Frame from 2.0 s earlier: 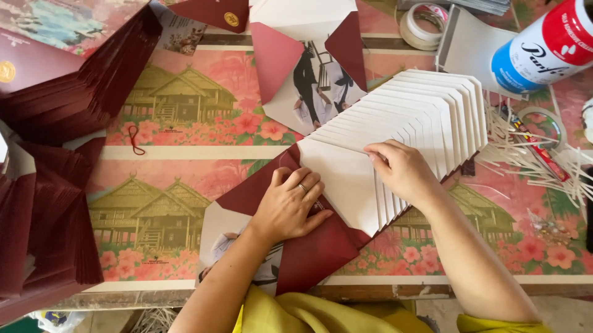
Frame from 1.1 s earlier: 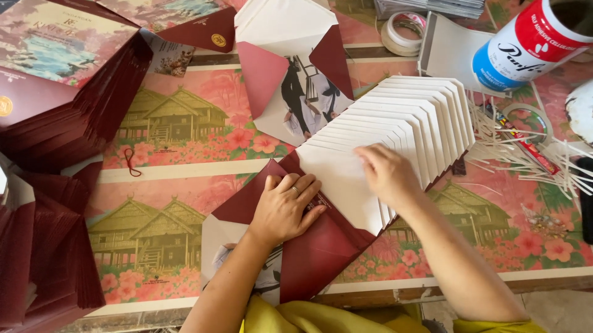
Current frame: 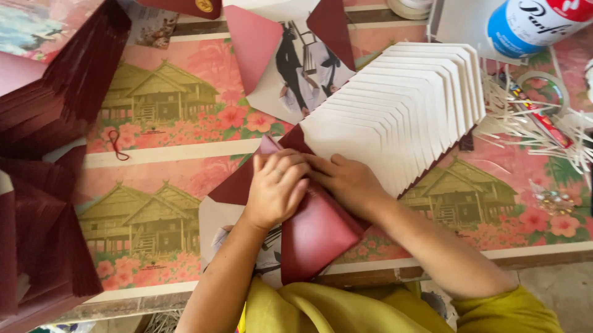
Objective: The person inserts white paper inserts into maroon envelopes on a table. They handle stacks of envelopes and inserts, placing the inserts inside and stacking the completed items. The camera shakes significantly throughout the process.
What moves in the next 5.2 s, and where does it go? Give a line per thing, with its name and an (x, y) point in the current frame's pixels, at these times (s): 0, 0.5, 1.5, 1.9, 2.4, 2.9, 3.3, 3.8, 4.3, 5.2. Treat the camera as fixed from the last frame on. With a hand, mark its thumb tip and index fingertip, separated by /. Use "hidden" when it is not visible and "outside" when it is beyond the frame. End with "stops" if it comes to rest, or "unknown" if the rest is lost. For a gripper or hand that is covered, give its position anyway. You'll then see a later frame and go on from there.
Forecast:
batch of maroon photo envelopes: (334, 171) (336, 173) (339, 169) (325, 195) (322, 188) (324, 188) (327, 188) (328, 184) (331, 187) (335, 183)
left hand: (308, 180)/(310, 170) (332, 179)/(323, 164) (336, 164)/(338, 158) (328, 193)/(324, 188) (323, 193)/(317, 190) (331, 200)/(333, 176) (332, 199)/(324, 185) (302, 197)/(306, 193) (337, 193)/(334, 177) (344, 193)/(343, 171)
right hand: (319, 178)/(306, 171) (381, 123)/(364, 122) (475, 115)/(496, 102) (565, 169)/(529, 170) (390, 169)/(374, 149) (344, 188)/(334, 187) (384, 166)/(383, 152) (339, 192)/(325, 170) (385, 163)/(383, 149) (408, 145)/(405, 133)

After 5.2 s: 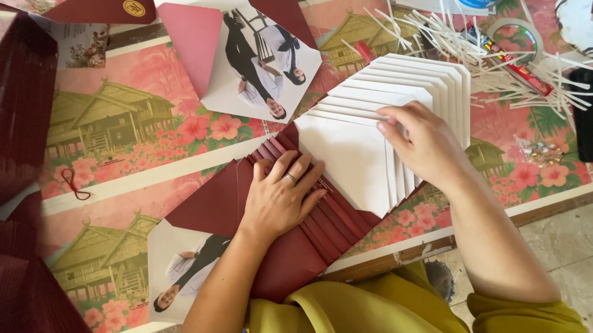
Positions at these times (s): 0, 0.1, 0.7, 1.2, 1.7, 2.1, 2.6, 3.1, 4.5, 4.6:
left hand: (325, 191)/(320, 167) (324, 190)/(317, 170) (303, 203)/(313, 180) (337, 167)/(333, 151) (326, 165)/(321, 162) (325, 167)/(320, 163) (345, 164)/(335, 153) (347, 163)/(343, 140) (358, 144)/(355, 133) (367, 149)/(361, 129)
right hand: (383, 125)/(379, 112) (381, 134)/(379, 125) (324, 171)/(310, 155) (328, 232)/(326, 227) (381, 141)/(370, 133) (329, 172)/(318, 165) (368, 145)/(352, 130) (398, 117)/(394, 105) (359, 150)/(348, 152) (399, 116)/(391, 108)

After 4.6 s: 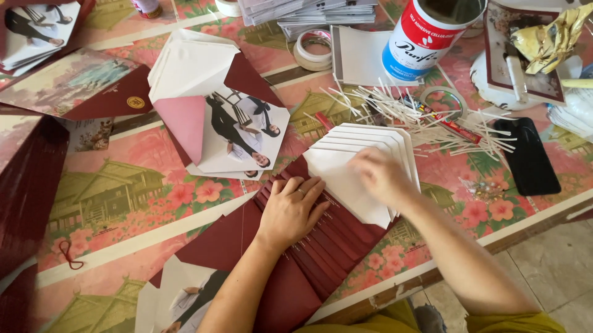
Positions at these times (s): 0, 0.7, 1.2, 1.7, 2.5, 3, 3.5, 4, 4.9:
left hand: (328, 203)/(322, 186) (334, 198)/(330, 178) (337, 200)/(329, 188) (338, 185)/(328, 188) (342, 188)/(332, 192) (352, 190)/(341, 182) (356, 189)/(350, 169) (354, 187)/(347, 175) (356, 189)/(351, 164)
right hand: (357, 171)/(349, 165) (344, 195)/(333, 194) (375, 155)/(370, 143) (333, 191)/(328, 193) (337, 184)/(330, 172) (391, 148)/(389, 143) (372, 162)/(365, 157) (388, 150)/(384, 136) (393, 149)/(393, 130)

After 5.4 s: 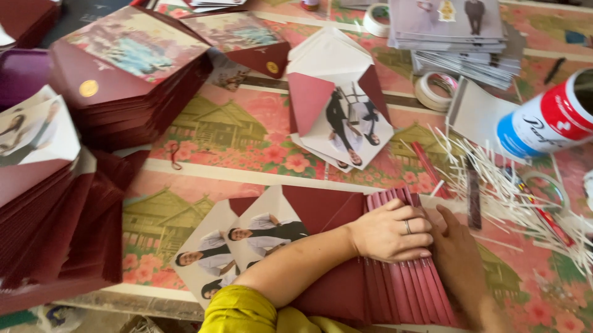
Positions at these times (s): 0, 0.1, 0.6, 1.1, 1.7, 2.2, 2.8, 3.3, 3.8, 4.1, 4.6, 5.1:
batch of maroon photo envelopes: (324, 254) (323, 257) (327, 258) (321, 254) (359, 251) (394, 222) (402, 237) (421, 237) (362, 249) (373, 251) (349, 217) (339, 230)
left hand: (429, 255)/(428, 240) (429, 253)/(429, 240) (423, 216)/(436, 207) (315, 275)/(308, 242) (282, 211)/(289, 192) (335, 301)/(321, 198) (357, 258)/(352, 208) (307, 272)/(260, 191) (309, 276)/(278, 207) (305, 250)/(293, 218) (315, 246)/(284, 217) (354, 276)/(358, 243)
right hand: (429, 242)/(424, 213) (428, 246)/(421, 216) (443, 234)/(437, 215) (413, 234)/(406, 219) (404, 258)/(411, 238) (402, 247)/(407, 228) (423, 272)/(436, 189) (473, 240)/(488, 204) (379, 262)/(413, 216) (383, 255)/(415, 221) (382, 246)/(403, 255) (394, 231)/(409, 231)

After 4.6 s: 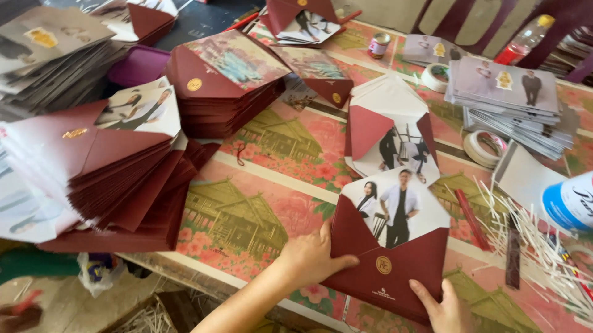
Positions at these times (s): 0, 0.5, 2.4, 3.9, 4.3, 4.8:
batch of maroon photo envelopes: (391, 242) (385, 249) (395, 251) (112, 132) stops
left hand: (359, 259)/(331, 228) (388, 300)/(397, 269) (326, 266)/(317, 248) (161, 177)/(180, 199) (341, 153)/(330, 142) (356, 136)/(350, 114)
right hand: (414, 281)/(433, 296) (434, 266)/(447, 270) (421, 270)/(424, 249) (559, 318)/(570, 314) (449, 189)/(467, 173) (427, 136)/(432, 140)

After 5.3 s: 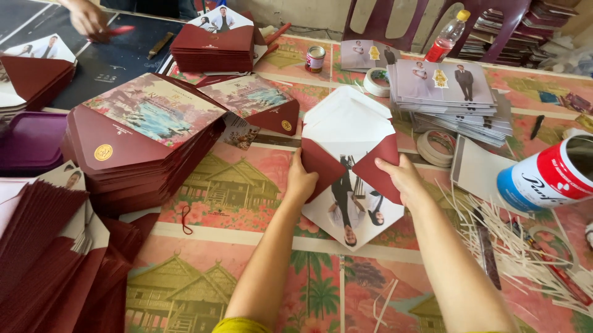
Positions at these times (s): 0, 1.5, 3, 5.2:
stack of maroon photo envelopes with white flaps: (350, 166) (443, 257) (334, 231) (340, 241)
left hand: (314, 176)/(300, 148) (269, 218)/(276, 202) (285, 166)/(285, 174) (295, 176)/(284, 174)
right hand: (370, 161)/(382, 158) (490, 263)/(497, 203) (322, 175)/(333, 160) outside

